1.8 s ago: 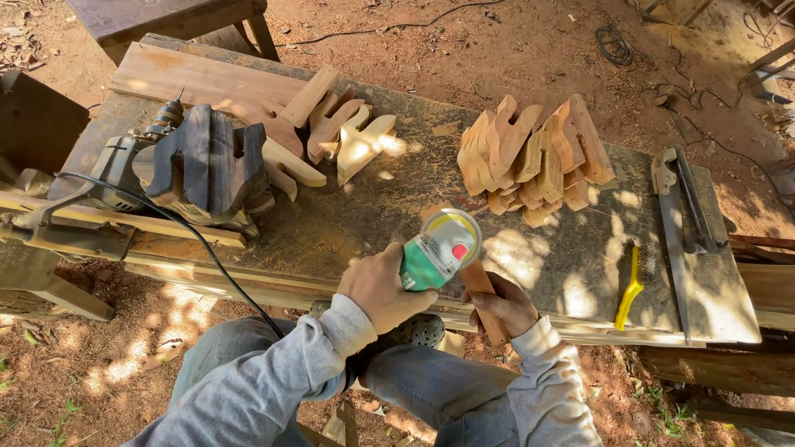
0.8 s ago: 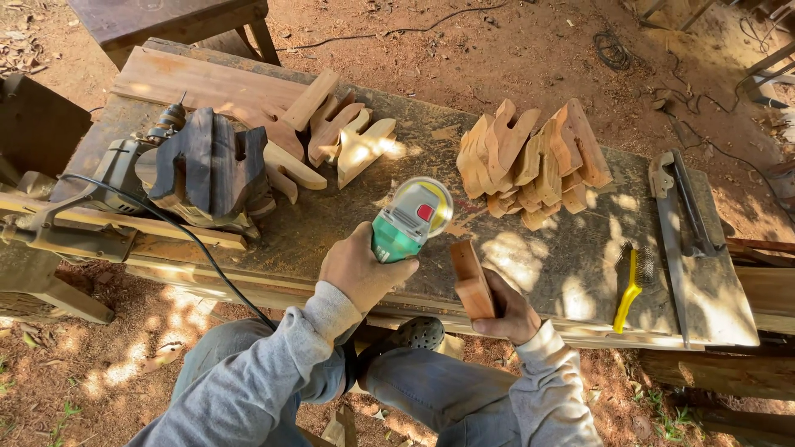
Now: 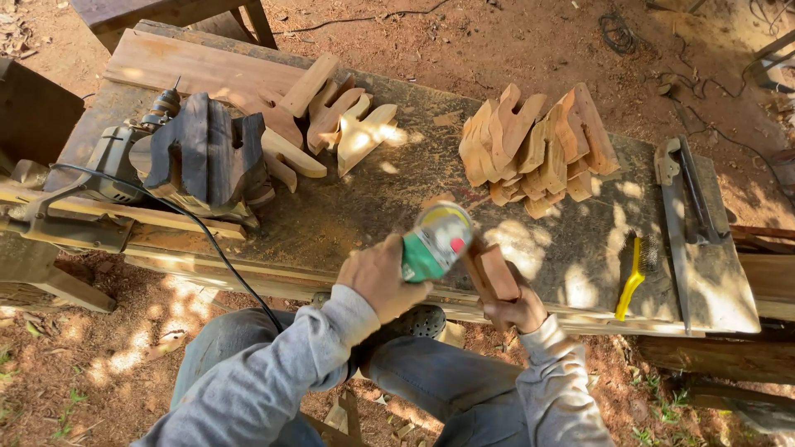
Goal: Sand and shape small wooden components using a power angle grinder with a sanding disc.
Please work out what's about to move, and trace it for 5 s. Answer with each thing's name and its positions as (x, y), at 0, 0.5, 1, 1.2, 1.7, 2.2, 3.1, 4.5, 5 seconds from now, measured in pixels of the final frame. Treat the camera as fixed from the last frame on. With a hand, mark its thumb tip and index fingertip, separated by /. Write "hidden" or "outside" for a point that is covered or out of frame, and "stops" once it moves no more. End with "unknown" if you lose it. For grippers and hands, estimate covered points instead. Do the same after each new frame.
green angle grinder: (424, 255) (439, 256) (461, 279) (462, 277) (459, 282) (458, 274) (458, 276) (454, 300) (451, 281)
notched reddish wooden piece: (489, 272) (484, 284) (481, 306) (475, 303) (466, 302) (462, 302) (462, 306) (467, 313) (460, 306)
left hand: (427, 281)/(402, 262) (436, 283)/(415, 264) (449, 297)/(439, 275) (450, 294)/(438, 272) (449, 301)/(435, 277) (457, 298)/(432, 276) (473, 308)/(438, 281) (437, 319)/(433, 280) (447, 307)/(426, 274)
right hand: (488, 309)/(479, 268) (482, 304)/(502, 302) (480, 302)/(490, 301) (471, 309)/(485, 305) (453, 307)/(476, 306) stops

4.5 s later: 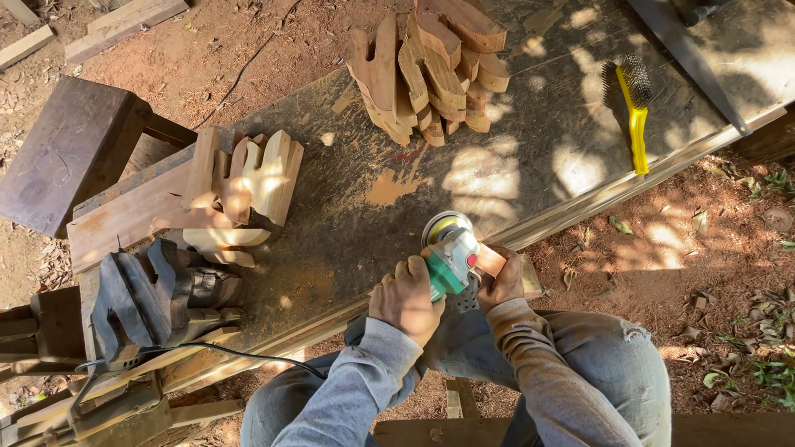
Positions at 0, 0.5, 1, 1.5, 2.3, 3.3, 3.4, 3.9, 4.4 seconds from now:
green angle grinder: (445, 269) (426, 258) (413, 253) (411, 252) (441, 267) (421, 258) (415, 255) (408, 253) (416, 255)
left hand: (439, 297)/(413, 266) (434, 285)/(400, 267) (435, 277)/(398, 271) (427, 280)/(394, 270) (438, 295)/(409, 266) (436, 288)/(399, 273) (436, 283)/(398, 271) (440, 275)/(407, 262) (450, 279)/(415, 265)

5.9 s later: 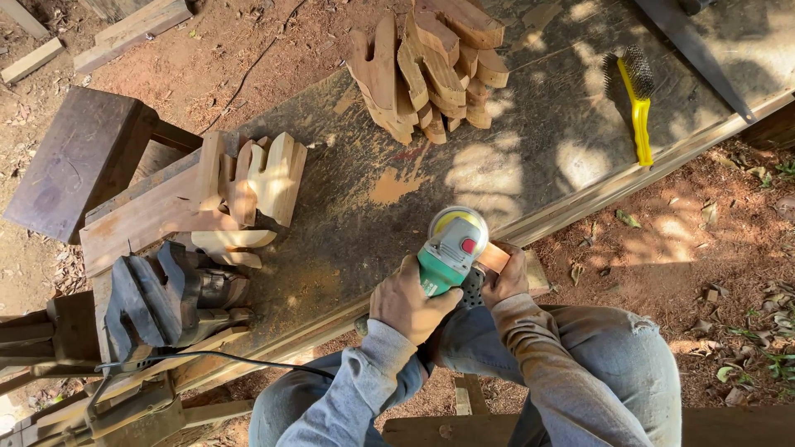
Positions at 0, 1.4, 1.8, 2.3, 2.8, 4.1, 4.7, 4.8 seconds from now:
green angle grinder: (443, 263) (370, 238) (390, 238) (398, 237) (395, 233) (399, 226) (404, 227) (405, 227)
notched reddish wooden piece: (493, 258) (462, 224) (466, 222) (469, 219) (459, 221) (461, 218) (457, 227) (458, 229)
left hand: (455, 289)/(424, 279) (382, 268)/(364, 258) (396, 263)/(377, 250) (396, 263)/(381, 248) (404, 256)/(386, 252) (409, 245)/(392, 245) (417, 249)/(393, 249) (419, 247)/(394, 247)
right hand: (482, 262)/(501, 247) (465, 255)/(488, 240) (461, 250)/(484, 235) (461, 250)/(481, 234) (444, 261)/(463, 236) (448, 259)/(447, 253) (440, 264)/(445, 257) (441, 264)/(446, 258)

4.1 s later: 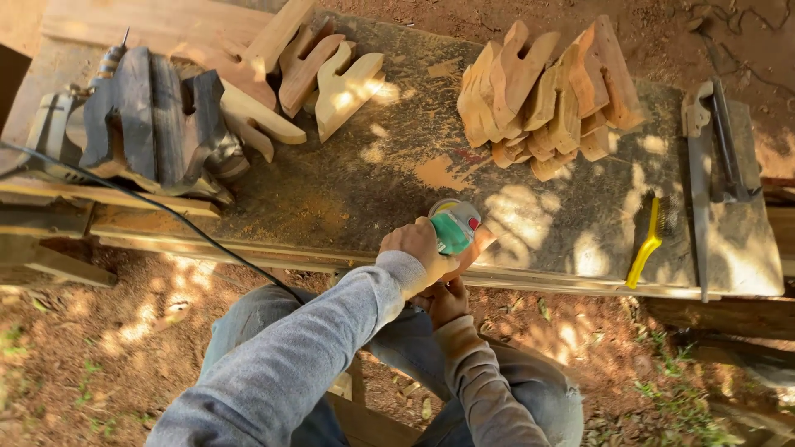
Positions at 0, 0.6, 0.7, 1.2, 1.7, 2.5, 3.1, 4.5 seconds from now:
green angle grinder: (451, 232) (454, 236) (455, 237) (431, 201) (431, 199) (435, 237) (436, 245) (412, 241)
notched reddish wooden piece: (471, 251) (461, 255) (461, 257) (467, 268) (481, 263) (466, 249) (472, 250) (466, 245)
left hand: (455, 258)/(425, 243) (460, 266)/(424, 247) (462, 265)/(426, 246) (442, 229)/(406, 219) (440, 225)/(409, 217) (438, 262)/(408, 246) (431, 274)/(410, 251) (405, 269)/(383, 245)
right hand: (436, 277)/(437, 270) (430, 278)/(432, 273) (431, 278)/(433, 274) (472, 290)/(441, 279) (480, 279)/(496, 281) (492, 228)/(478, 216) (494, 229)/(479, 216) (491, 233)/(484, 213)

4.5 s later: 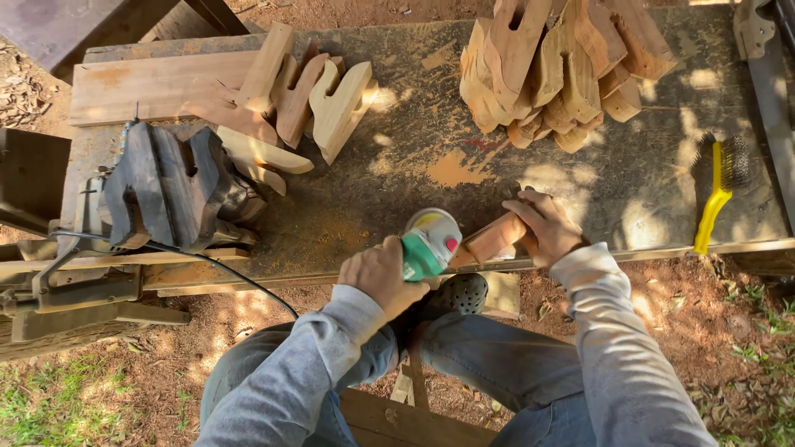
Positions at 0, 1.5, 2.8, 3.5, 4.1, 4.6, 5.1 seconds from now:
green angle grinder: (422, 253) (418, 231) (454, 246) (444, 218) (407, 209) (441, 247) (442, 252)
notched reddish wooden piece: (489, 240) (501, 262) (499, 258) (501, 256) (508, 248) (500, 227) (492, 227)
left hand: (419, 284)/(395, 262) (430, 261)/(400, 248) (454, 273)/(426, 257) (444, 249)/(417, 234) (415, 241)/(388, 230) (436, 278)/(412, 257) (438, 285)/(414, 260)
right hand: (515, 223)/(503, 203) (520, 272)/(472, 280) (517, 271)/(472, 281) (525, 268)/(477, 279) (523, 258)/(548, 247) (519, 199)/(512, 189) (508, 200)/(506, 182)

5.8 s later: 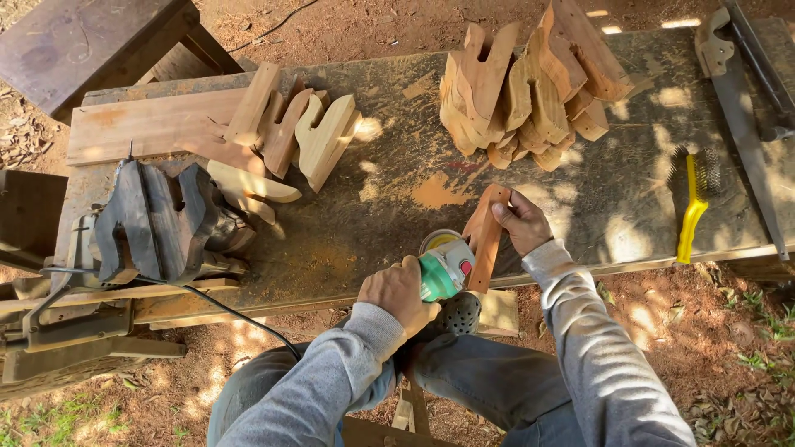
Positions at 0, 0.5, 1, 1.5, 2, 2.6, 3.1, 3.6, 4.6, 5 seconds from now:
green angle grinder: (439, 273) (438, 272) (393, 230) (380, 226) (380, 227) (382, 228) (383, 230) (393, 235) (448, 284) (448, 286)
notched reddish wooden piece: (484, 236) (484, 236) (518, 232) (526, 235) (542, 237) (549, 233) (539, 229) (525, 223) (491, 285) (483, 282)
left hand: (435, 306)/(410, 281) (431, 303)/(409, 280) (402, 262)/(374, 246) (398, 262)/(368, 249) (401, 267)/(368, 250) (396, 268)/(370, 253) (399, 268)/(370, 254) (409, 273)/(378, 257) (436, 308)/(421, 277) (434, 308)/(425, 273)
right hand: (498, 208)/(497, 188) (498, 208)/(496, 189) (556, 191)/(529, 174) (581, 186)/(550, 180) (592, 184)/(545, 169) (560, 201)/(530, 186) (566, 205)/(540, 198) (557, 223)/(541, 222) (508, 278)/(493, 278) (499, 279)/(486, 274)

